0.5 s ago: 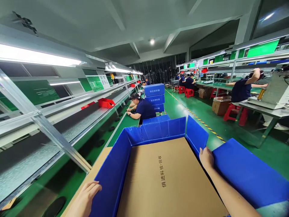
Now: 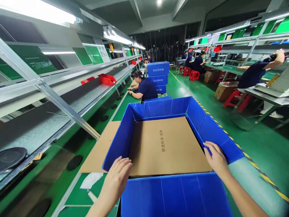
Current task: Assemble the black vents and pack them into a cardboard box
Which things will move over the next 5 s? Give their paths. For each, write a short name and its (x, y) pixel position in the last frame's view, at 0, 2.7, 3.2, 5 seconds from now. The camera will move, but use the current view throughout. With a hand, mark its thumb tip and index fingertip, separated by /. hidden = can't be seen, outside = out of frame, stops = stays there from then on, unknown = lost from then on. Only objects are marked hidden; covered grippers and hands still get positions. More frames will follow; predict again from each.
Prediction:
blue corrugated plastic box: (165, 151) (157, 166) (157, 166) (169, 139)
printed cardboard sheet: (165, 145) (106, 153) (104, 156) hidden
left hand: (130, 171)/(133, 166) (113, 173)/(114, 173) outside (199, 127)/(192, 123)
right hand: (205, 150)/(202, 144) (190, 209)/(189, 183) (178, 191)/(177, 173) unknown

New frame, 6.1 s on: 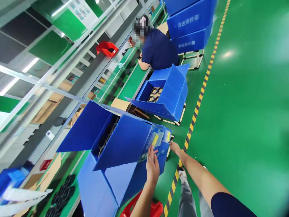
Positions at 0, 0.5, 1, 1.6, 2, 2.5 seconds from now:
blue corrugated plastic box: (117, 154) (116, 149) (119, 148) (119, 148) (119, 147) (124, 147)
yellow and white paper label: (168, 137) (168, 134) (168, 133) (169, 134) (172, 145) (147, 209)
left hand: (154, 156)/(153, 146) (157, 148)/(155, 140) (157, 150)/(155, 144) (157, 149)/(157, 144) (155, 150)/(154, 142) (148, 216)/(145, 214)
right hand: (167, 145)/(169, 144) (167, 140)/(166, 138) (169, 135)/(169, 136) (168, 137)/(167, 137) (176, 144)/(176, 146) (152, 210)/(155, 208)

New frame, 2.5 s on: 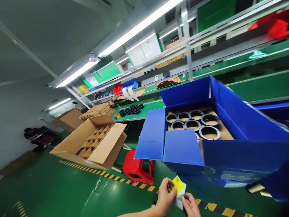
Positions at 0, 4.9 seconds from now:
left hand: (174, 192)/(172, 187) (133, 106)/(133, 108)
right hand: (181, 197)/(178, 196) (144, 97)/(146, 99)

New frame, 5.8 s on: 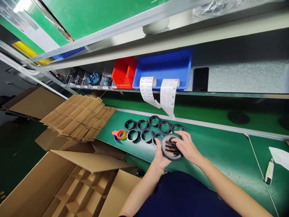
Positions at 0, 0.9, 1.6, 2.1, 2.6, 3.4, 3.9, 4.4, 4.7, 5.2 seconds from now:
round black vent: (172, 147) (170, 153) (173, 149) (175, 148) (175, 148) hidden hidden hidden hidden (177, 150)
round black vent: (238, 117) (238, 117) (238, 117) (238, 117) (221, 114) (171, 143) (173, 147) (174, 151) (172, 147) (181, 132)
left hand: (156, 138)/(171, 135) (161, 143)/(173, 146) (157, 160)/(159, 162) (159, 156)/(160, 155) (166, 149)/(165, 148) (159, 138)/(173, 137) (157, 141)/(172, 139) (165, 142)/(179, 143) (165, 139)/(178, 140) (175, 162)/(176, 150)
right hand: (177, 144)/(171, 142) (172, 169)/(166, 153) (170, 156)/(170, 140) (181, 136)/(180, 128) (220, 115)/(221, 117) (179, 141)/(173, 137) (183, 140)/(174, 140) (177, 163)/(171, 143) (176, 156)/(169, 135) (178, 136)/(180, 124)

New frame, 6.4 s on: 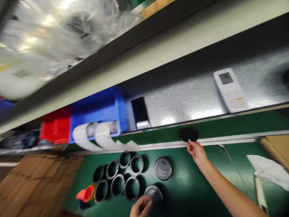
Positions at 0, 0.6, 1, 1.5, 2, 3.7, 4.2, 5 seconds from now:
round black vent: (189, 134) outside outside outside outside hidden hidden (143, 171)
round black vent: hidden hidden hidden hidden hidden (278, 111) (234, 144) outside
left hand: (154, 198)/(154, 192) outside/(122, 211) outside outside outside unknown
right hand: (186, 139)/(190, 143) outside outside outside outside unknown

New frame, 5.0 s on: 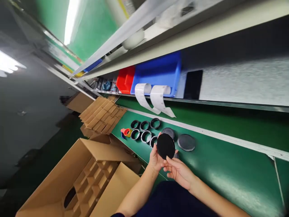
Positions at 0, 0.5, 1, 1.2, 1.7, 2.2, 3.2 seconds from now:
round black vent: (166, 146) (129, 166) (123, 163) (124, 161) (134, 164) (147, 145) (151, 144)
left hand: (156, 143)/(166, 140) (137, 150)/(149, 152) (133, 149)/(142, 152) (134, 148)/(144, 151) (143, 153)/(153, 158) (137, 160)/(142, 161) (156, 150)/(156, 150)
right hand: (168, 156)/(165, 161) (146, 158)/(144, 155) (141, 153)/(140, 153) (142, 154)/(141, 151) (142, 177)/(143, 156) (152, 154)/(153, 140) (180, 142)/(179, 140)

